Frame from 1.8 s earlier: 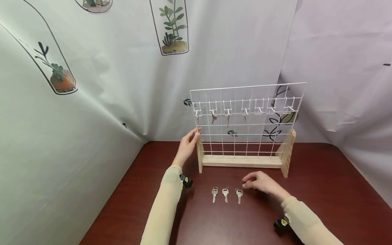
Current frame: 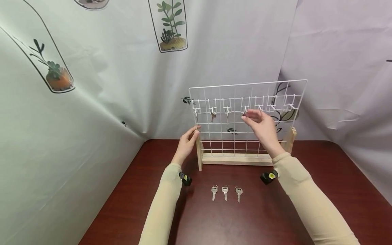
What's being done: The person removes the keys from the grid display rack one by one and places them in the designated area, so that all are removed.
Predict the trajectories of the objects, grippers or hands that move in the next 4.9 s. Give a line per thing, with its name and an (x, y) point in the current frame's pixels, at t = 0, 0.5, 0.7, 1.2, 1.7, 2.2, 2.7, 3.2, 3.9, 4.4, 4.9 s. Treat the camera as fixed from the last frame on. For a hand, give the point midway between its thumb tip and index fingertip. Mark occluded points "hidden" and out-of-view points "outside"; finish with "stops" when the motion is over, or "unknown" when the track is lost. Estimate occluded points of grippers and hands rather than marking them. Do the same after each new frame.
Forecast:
silver key with ring: (244, 115) (243, 115) (243, 116) (244, 117) (244, 118) (243, 117) (246, 118) (248, 119) (251, 121) (256, 130) (262, 149)
right hand: (243, 114) (242, 113) (241, 114) (242, 114) (243, 113) (242, 113) (245, 113) (247, 114) (250, 118) (256, 127) (262, 147)

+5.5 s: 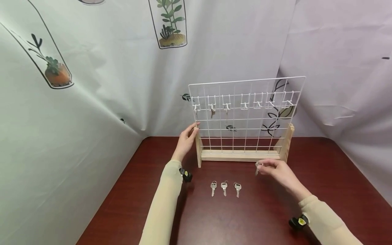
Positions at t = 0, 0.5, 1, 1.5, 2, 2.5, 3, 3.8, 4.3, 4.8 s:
silver key with ring: (258, 168) (253, 180) (249, 187) (247, 188) stops
right hand: (256, 166) (251, 180) (246, 187) (245, 190) (246, 191) (245, 192) (245, 192) (247, 188) (248, 177) (245, 152)

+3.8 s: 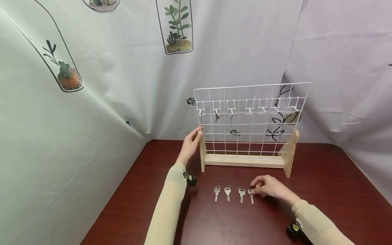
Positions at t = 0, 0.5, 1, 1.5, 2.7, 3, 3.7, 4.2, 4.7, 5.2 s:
silver key with ring: (232, 118) (232, 118) (232, 118) (232, 118) (231, 119) (232, 121) (233, 120) (233, 120) (235, 122) (239, 124)
right hand: (251, 193) (252, 182) (249, 156) (248, 128) (228, 118) (229, 118) (231, 118) (231, 119) (233, 121) (237, 122)

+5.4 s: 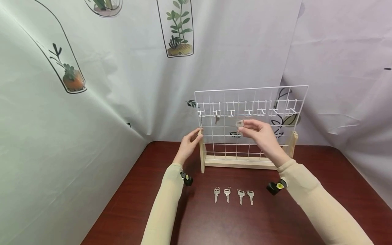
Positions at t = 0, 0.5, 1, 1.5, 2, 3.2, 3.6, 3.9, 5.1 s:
silver key with ring: (239, 127) (242, 136) (244, 139) (246, 141) (249, 143) (264, 164) (267, 175) (266, 181) (262, 195)
right hand: (238, 125) (240, 134) (241, 137) (244, 139) (247, 141) (263, 163) (265, 173) (264, 179) (261, 195)

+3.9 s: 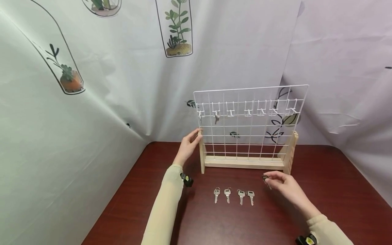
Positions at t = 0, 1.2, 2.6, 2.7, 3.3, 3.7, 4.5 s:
silver key with ring: (266, 181) (263, 196) stops
right hand: (264, 179) (261, 196) (262, 199) (263, 199) (263, 199) (264, 198) (266, 194)

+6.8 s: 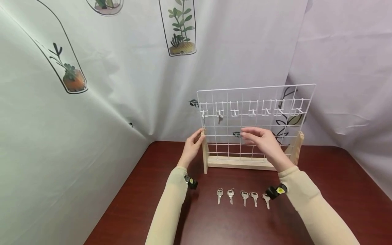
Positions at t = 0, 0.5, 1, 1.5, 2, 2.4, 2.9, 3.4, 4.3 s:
right hand: (240, 132) (232, 127) (224, 125) (220, 121) (219, 118) (221, 118) stops

